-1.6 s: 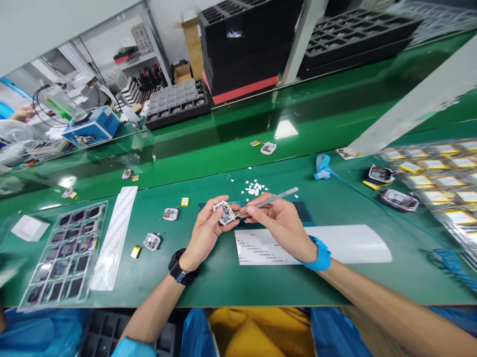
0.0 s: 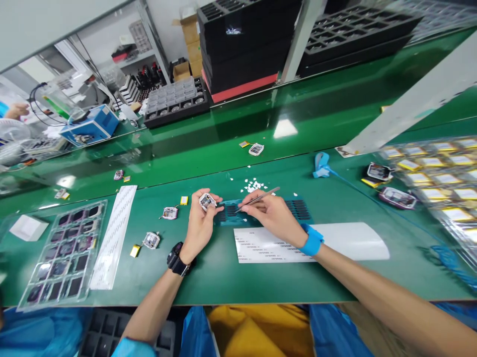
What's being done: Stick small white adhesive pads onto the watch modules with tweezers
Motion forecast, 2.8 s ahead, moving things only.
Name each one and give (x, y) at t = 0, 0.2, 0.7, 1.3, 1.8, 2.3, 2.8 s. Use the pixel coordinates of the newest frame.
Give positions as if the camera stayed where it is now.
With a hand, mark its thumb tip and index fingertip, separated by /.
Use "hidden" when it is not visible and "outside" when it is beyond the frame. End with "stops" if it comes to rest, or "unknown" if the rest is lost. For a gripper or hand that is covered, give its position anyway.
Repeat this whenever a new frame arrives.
white watch module with attached battery: (207, 202) (213, 204) (214, 204) (232, 217) stops
metal tweezers: (258, 199) (251, 203) (246, 205) (260, 204) (260, 206) (261, 206) (265, 205)
left hand: (219, 201)/(210, 191) (227, 213)/(218, 195) (227, 215)/(220, 196) (231, 203)/(243, 201) (233, 204)/(244, 201) (243, 221)/(244, 201) (242, 230)/(243, 201)
right hand: (239, 204)/(243, 205) (236, 210)/(239, 212) (234, 211)/(241, 212) (240, 213)/(245, 216) (240, 214)/(242, 219) (240, 214)/(241, 221) (246, 217)/(247, 218)

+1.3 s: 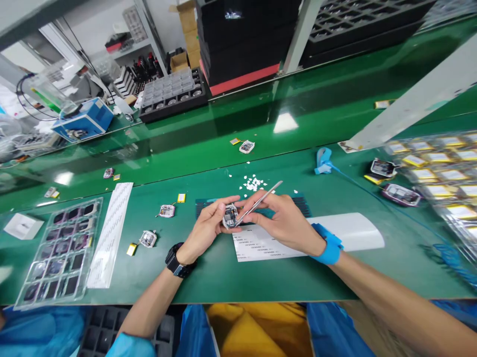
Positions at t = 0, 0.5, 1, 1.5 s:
left hand: (229, 202)/(241, 198) (231, 203)/(242, 198) (241, 220)/(243, 199) (240, 229)/(241, 199)

